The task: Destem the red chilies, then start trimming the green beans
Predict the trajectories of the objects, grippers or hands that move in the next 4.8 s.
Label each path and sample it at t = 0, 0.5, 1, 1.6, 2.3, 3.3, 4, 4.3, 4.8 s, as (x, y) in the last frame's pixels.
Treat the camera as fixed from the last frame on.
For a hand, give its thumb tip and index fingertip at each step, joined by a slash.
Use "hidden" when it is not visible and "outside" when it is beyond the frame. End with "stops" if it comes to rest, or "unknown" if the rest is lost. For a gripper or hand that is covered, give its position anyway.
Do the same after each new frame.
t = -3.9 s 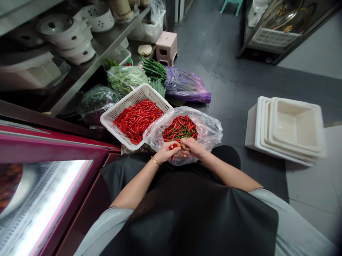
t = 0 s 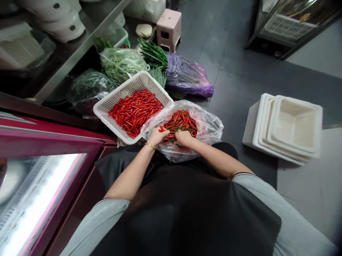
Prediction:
handful of red chilies: (169, 133) (171, 136) (175, 151) (163, 132) (162, 131) (169, 138) (161, 134) (166, 133) (172, 140)
right hand: (176, 141)/(179, 137) (175, 135)/(176, 136) (184, 153)/(184, 157) (176, 133)/(177, 133) (178, 132)/(179, 132) (172, 139)/(173, 138) (181, 141)/(182, 140) (176, 135)/(176, 131) (174, 154)/(177, 155)

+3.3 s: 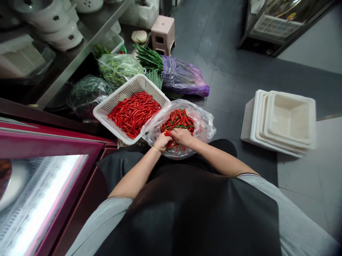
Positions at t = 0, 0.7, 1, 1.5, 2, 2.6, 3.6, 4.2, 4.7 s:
handful of red chilies: (167, 135) (160, 131) (164, 130) (170, 137) (158, 132) (157, 131) (152, 119) hidden hidden
left hand: (176, 138)/(172, 136) (168, 130)/(164, 131) (171, 129)/(167, 128) (174, 135)/(173, 133) (164, 130)/(162, 126) (165, 131)/(162, 129) (162, 121)/(156, 118) (177, 130)/(175, 133) (175, 131)/(173, 133)
right hand: (171, 136)/(172, 135) (179, 138)/(181, 137) (174, 133)/(174, 129) (173, 150)/(175, 150) (174, 137)/(172, 131) (183, 129)/(182, 126) (176, 127)/(176, 128) (177, 128)/(177, 128) (176, 136)/(177, 142)

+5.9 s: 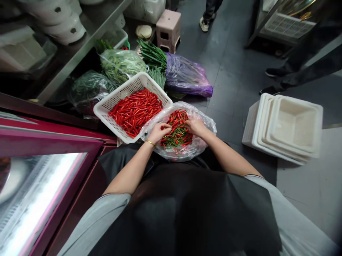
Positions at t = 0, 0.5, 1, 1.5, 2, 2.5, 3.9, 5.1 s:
handful of red chilies: hidden (175, 128) (168, 131) (159, 134) (168, 130) (162, 130) (162, 131) (161, 135)
right hand: (186, 126)/(186, 128) (182, 121)/(181, 125) (179, 133)/(182, 134) (175, 141)/(179, 141) (174, 134)/(178, 140) (174, 143)/(175, 140) (173, 135)/(179, 136) (180, 126)/(176, 122)

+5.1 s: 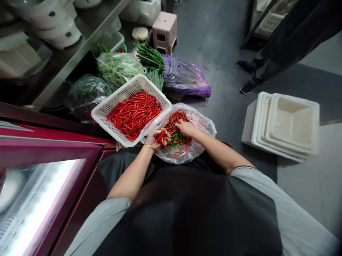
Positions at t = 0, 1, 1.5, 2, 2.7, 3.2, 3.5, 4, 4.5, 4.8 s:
handful of red chilies: (161, 137) (173, 147) (165, 139) (165, 138) (165, 138) (176, 134) (164, 137) (170, 136) (168, 132) (162, 139)
left hand: (164, 131)/(165, 133) (181, 152)/(175, 153) (173, 133)/(172, 135) unknown
right hand: (180, 128)/(176, 124) (177, 142)/(184, 149) (181, 131)/(183, 132) (187, 136)/(185, 136) (180, 138)/(184, 138) (180, 147)/(185, 149) (185, 140)/(187, 138) (179, 130)/(179, 132) (182, 139)/(184, 139) (183, 138)/(185, 139)

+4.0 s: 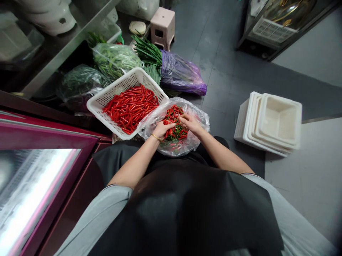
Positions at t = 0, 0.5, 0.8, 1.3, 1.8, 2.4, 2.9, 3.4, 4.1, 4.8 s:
handful of red chilies: (168, 128) (167, 123) (160, 130) (167, 133) (168, 132) (167, 121) (157, 135) hidden hidden hidden
left hand: (179, 125)/(173, 127) (175, 121)/(172, 121) (166, 125)/(166, 123) (175, 130)/(172, 131) (176, 127)/(172, 127) (175, 121)/(174, 120) (165, 135)/(163, 135) unknown
right hand: (176, 122)/(176, 125) (179, 131)/(181, 132) (180, 131)/(182, 133) (177, 130)/(177, 129) (177, 130)/(178, 130) (173, 115)/(174, 117) (172, 129)/(170, 122) (171, 120)/(170, 120) (179, 125)/(176, 121) (169, 125)/(171, 126)

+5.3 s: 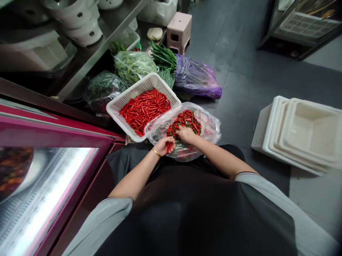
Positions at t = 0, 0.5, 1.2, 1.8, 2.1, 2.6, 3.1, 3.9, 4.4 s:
handful of red chilies: (169, 146) (175, 150) (171, 136) (171, 136) (174, 142) (159, 134) (165, 142) (175, 133) (157, 145)
left hand: (176, 141)/(175, 143) (178, 152)/(178, 151) (180, 134)/(178, 138) (179, 138)/(177, 137) (180, 145)/(179, 144) (169, 134)/(166, 136) (173, 146)/(169, 146) (180, 139)/(178, 132) (163, 143)/(162, 145)
right hand: (180, 133)/(179, 132) (180, 132)/(180, 131) (179, 142)/(183, 146) (181, 133)/(183, 133) (178, 137)/(182, 140) (174, 133)/(176, 133) (174, 140)/(179, 141) (183, 138)/(187, 142) (170, 130)/(174, 129)

